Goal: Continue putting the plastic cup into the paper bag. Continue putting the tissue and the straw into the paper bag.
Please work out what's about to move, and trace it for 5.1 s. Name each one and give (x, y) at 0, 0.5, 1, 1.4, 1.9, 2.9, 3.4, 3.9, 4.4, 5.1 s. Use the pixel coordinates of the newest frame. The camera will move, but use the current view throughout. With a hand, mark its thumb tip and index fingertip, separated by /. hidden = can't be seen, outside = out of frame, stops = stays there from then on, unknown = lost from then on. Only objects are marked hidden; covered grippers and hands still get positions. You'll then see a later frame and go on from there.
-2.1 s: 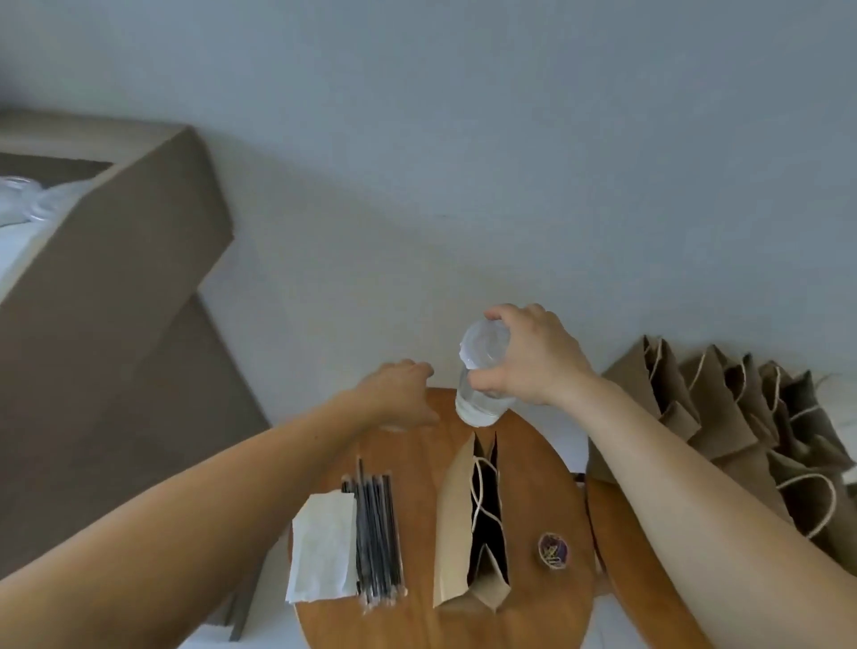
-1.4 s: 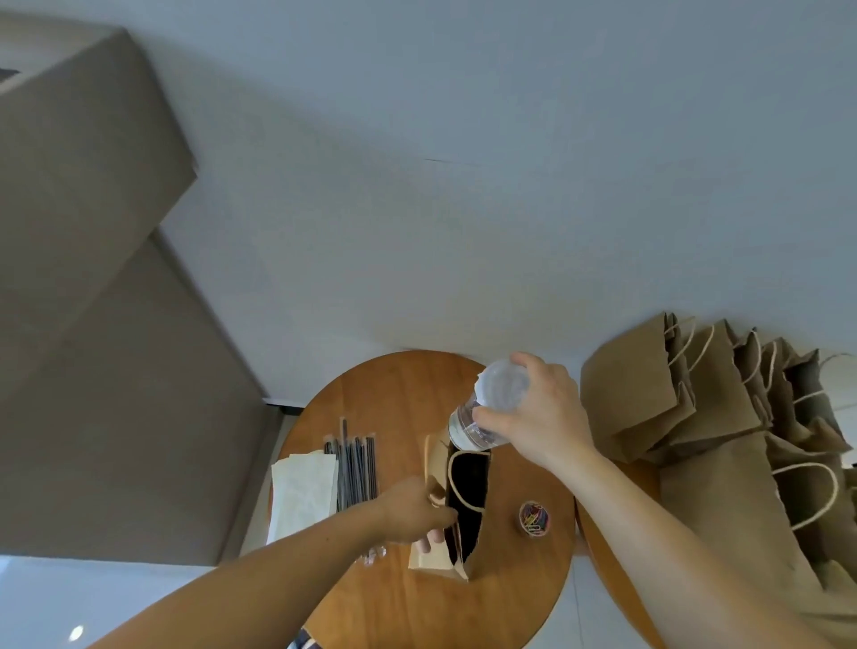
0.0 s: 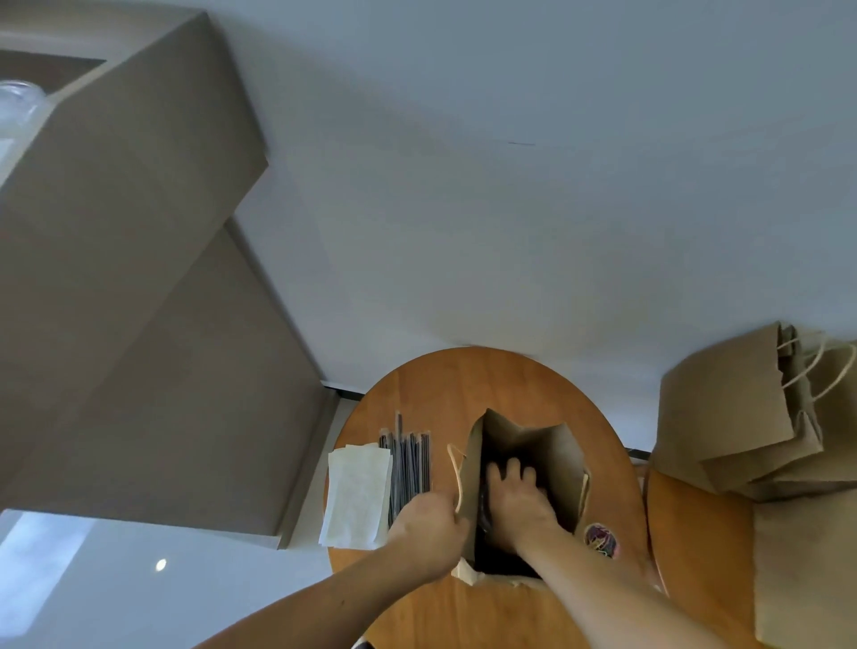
brown paper bag with handles: (522, 498) (525, 501) (502, 510) stops
white tissue: (356, 496) (356, 496) (356, 496) (356, 496) (356, 496) (360, 492) (357, 482) (374, 482) (359, 490) (363, 472)
left hand: (461, 511)/(462, 509) (469, 516)/(467, 508) (446, 520)/(452, 500) (325, 450)/(328, 460) (311, 480)/(312, 485) (339, 493)/(335, 499) (347, 474)/(344, 482) (370, 462)/(372, 466) (351, 480)/(355, 472) (351, 460)/(359, 454)
right hand: (484, 519)/(490, 463) (493, 525)/(491, 465) (508, 420)/(505, 396) (358, 440)/(357, 453) (357, 496)/(389, 485) (391, 499)/(402, 488) (389, 485)/(389, 489) (383, 479)/(380, 473) (420, 496)/(430, 493) (397, 472)/(392, 473)

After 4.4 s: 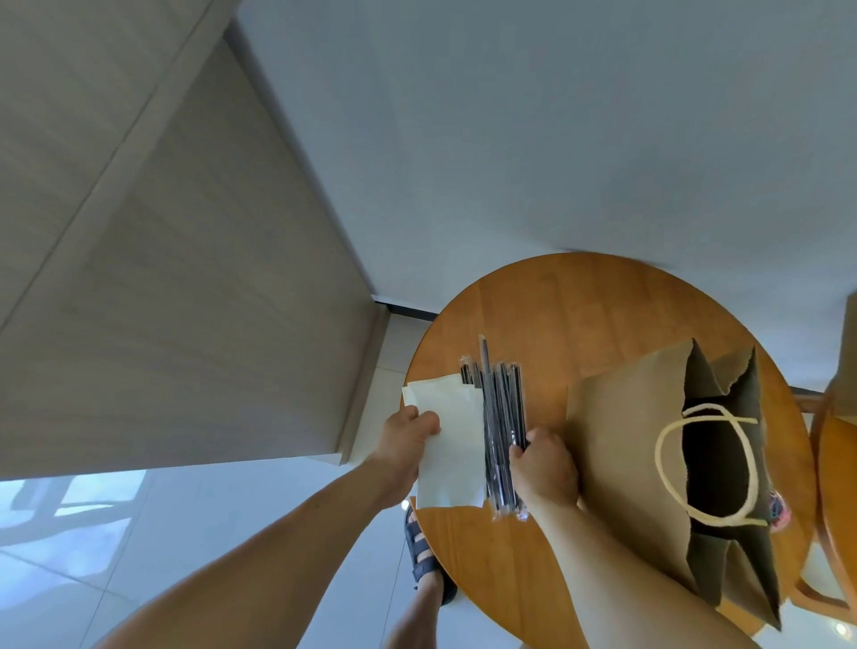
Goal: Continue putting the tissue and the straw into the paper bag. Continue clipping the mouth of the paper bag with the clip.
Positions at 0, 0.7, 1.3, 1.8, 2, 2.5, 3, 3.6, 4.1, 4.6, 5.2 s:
brown paper bag with handles: (672, 468) (672, 468) (672, 468) (672, 468) (672, 468) (672, 468) (659, 480) (696, 489) (688, 482) (681, 472) (692, 476)
white tissue: (451, 439) (462, 421) (495, 372) (708, 362) (825, 391) outside (794, 279) (751, 438) (682, 480) (643, 469) (667, 497)
wrapped black straw: hidden (506, 421) (503, 396) (730, 382) outside outside (803, 285) (773, 477) (688, 480) (644, 457) (673, 456)
left hand: (440, 425)/(440, 413) (444, 405)/(450, 395) (499, 354)/(510, 340) (711, 296)/(714, 285) (829, 305)/(818, 301) outside (714, 544)/(657, 473) (638, 469)/(645, 485) (660, 503)/(653, 476) (620, 492)/(619, 484) (636, 497)/(630, 481)
right hand: (517, 440)/(527, 435) (504, 419)/(500, 423) (493, 415)/(501, 425) (693, 362)/(706, 321) (789, 370)/(794, 344) outside (772, 286)/(780, 277) (753, 455)/(746, 437) (684, 418)/(663, 416) (666, 459)/(657, 465) (697, 459)/(693, 405)

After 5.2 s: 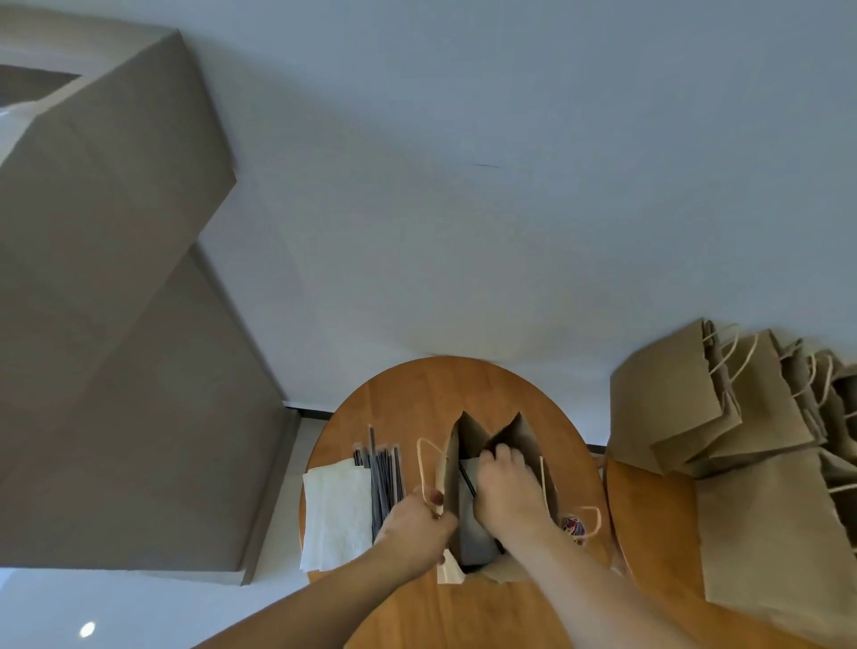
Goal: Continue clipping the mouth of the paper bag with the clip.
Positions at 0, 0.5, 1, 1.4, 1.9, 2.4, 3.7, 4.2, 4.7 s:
brown paper bag with handles: (493, 502) (485, 510) (494, 509) (503, 531) (511, 517) (512, 504) (516, 505) (498, 520) (498, 519)
white tissue: (473, 515) (496, 500) hidden hidden hidden hidden hidden hidden hidden
wrapped black straw: (470, 484) (484, 521) hidden hidden hidden hidden hidden hidden hidden
small paper clip: hidden hidden hidden hidden hidden hidden (571, 486) (516, 466) (504, 473)
left hand: (447, 514)/(446, 506) (495, 543)/(468, 488) (481, 514)/(479, 537) (475, 510)/(462, 542) (485, 498)/(466, 515) (482, 487)/(465, 502) (481, 482)/(468, 516) (480, 480)/(470, 500) (480, 478)/(471, 500)
right hand: (484, 485)/(483, 451) (537, 459)/(531, 473) (510, 498)/(508, 480) (526, 477)/(503, 456) (562, 441)/(555, 430) (565, 517)/(568, 529) (566, 493)/(569, 485) (515, 477)/(512, 460) (506, 473)/(501, 472)

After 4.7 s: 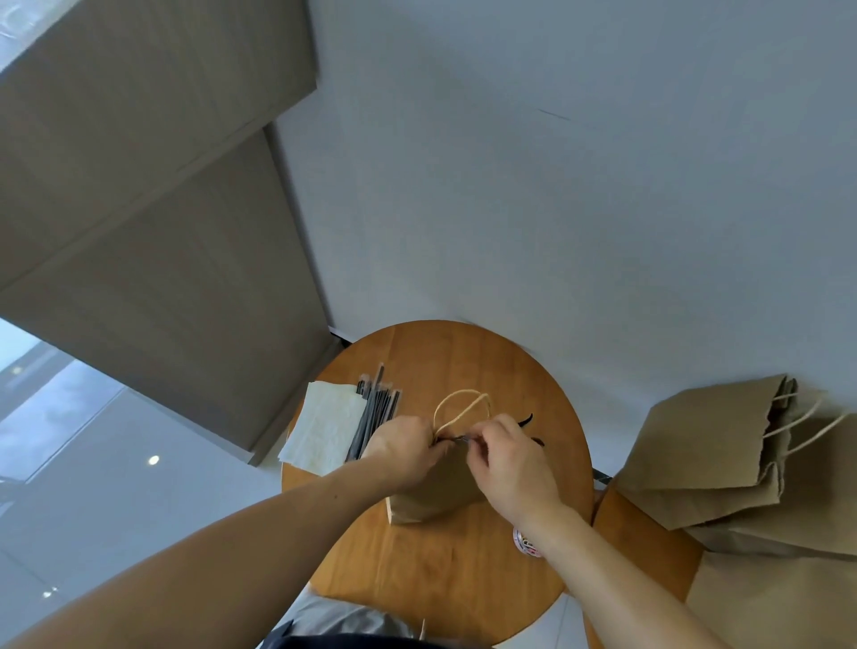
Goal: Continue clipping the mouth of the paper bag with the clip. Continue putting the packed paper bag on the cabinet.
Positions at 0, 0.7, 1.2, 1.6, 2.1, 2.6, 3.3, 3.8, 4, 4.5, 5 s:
brown paper bag with handles: (449, 479) (453, 476) (451, 475) (453, 479) (451, 480) (451, 481) (450, 477) (235, 518) outside hidden outside
small paper clip: (469, 438) (469, 423) (466, 423) (467, 429) (460, 434) (459, 437) (452, 437) (237, 427) outside hidden hidden
left hand: (450, 437)/(434, 454) (452, 431)/(432, 450) (450, 433)/(430, 453) (451, 437)/(431, 453) (447, 437)/(433, 453) (446, 439)/(428, 458) (382, 462)/(369, 491) (105, 490)/(114, 521) outside unknown
right hand: (470, 438)/(467, 436) (470, 421)/(465, 415) (466, 423)/(458, 417) (463, 420)/(455, 422) (462, 437)/(448, 421) (460, 439)/(454, 424) (506, 444)/(507, 439) (341, 428)/(346, 421) (85, 426)/(85, 423) unknown

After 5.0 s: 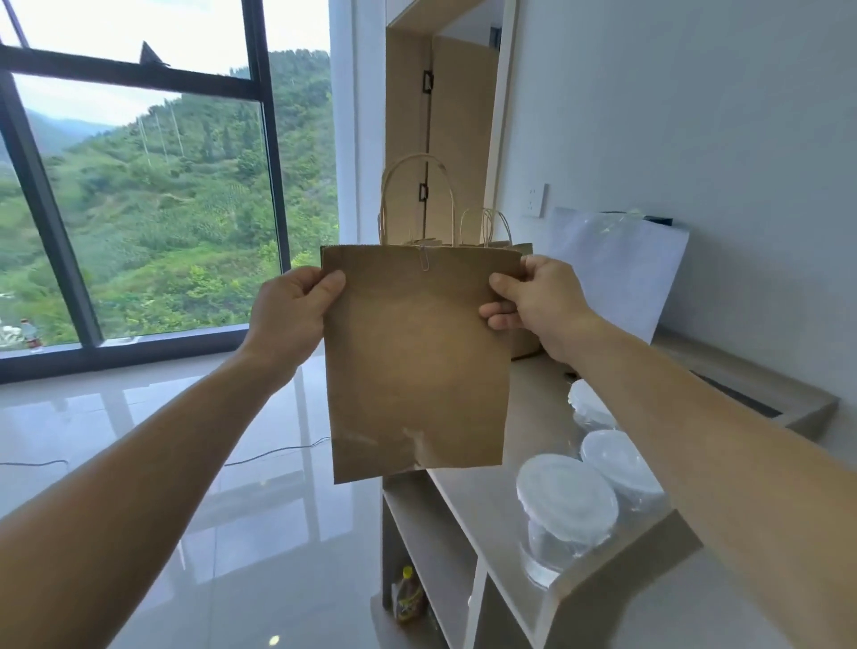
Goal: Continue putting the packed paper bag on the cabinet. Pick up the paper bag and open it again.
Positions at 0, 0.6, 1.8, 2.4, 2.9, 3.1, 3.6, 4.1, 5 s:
brown paper bag with handles: (419, 359) (392, 306) (443, 325) stops
small paper clip: (426, 258) (401, 256) hidden hidden hidden hidden hidden hidden hidden
left hand: (339, 272)/(349, 287) (356, 268)/(356, 287) (477, 318)/(473, 285) outside outside unknown
right hand: (493, 278)/(493, 272) (448, 266)/(445, 262) (525, 327)/(547, 298) outside unknown

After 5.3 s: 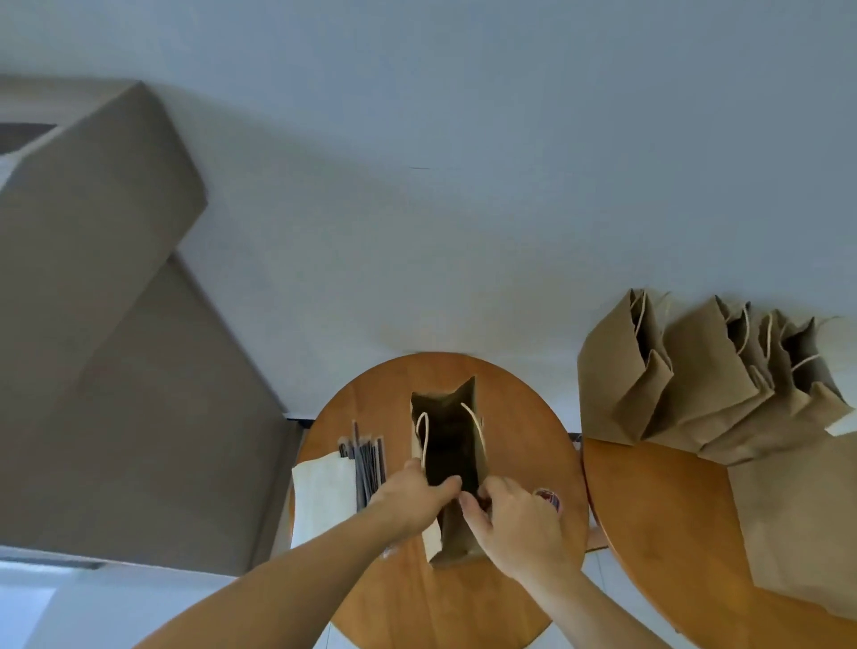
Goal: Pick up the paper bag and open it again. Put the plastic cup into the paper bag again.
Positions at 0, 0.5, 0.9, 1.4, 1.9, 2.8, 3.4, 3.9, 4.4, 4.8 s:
brown paper bag with handles: (450, 468) (473, 463) (468, 469) (438, 451) (438, 451) (438, 451) (438, 451) (438, 451) (462, 479) (463, 473)
clear lidded plastic cup: outside outside outside outside outside outside outside (444, 327) (448, 412) (449, 465)
left hand: (461, 476)/(435, 470) (415, 484)/(415, 492) (447, 485)/(422, 468) (395, 434)/(375, 382) (144, 296)/(107, 234) outside outside (375, 401)/(368, 351) (416, 464)/(421, 482) (414, 467)/(418, 471)
right hand: (460, 490)/(475, 498) (517, 468)/(525, 470) (490, 482)/(508, 458) (467, 411)/(466, 367) (259, 319)/(260, 269) outside outside (425, 343)/(425, 260) (434, 435)/(434, 363) (451, 494)/(435, 430)

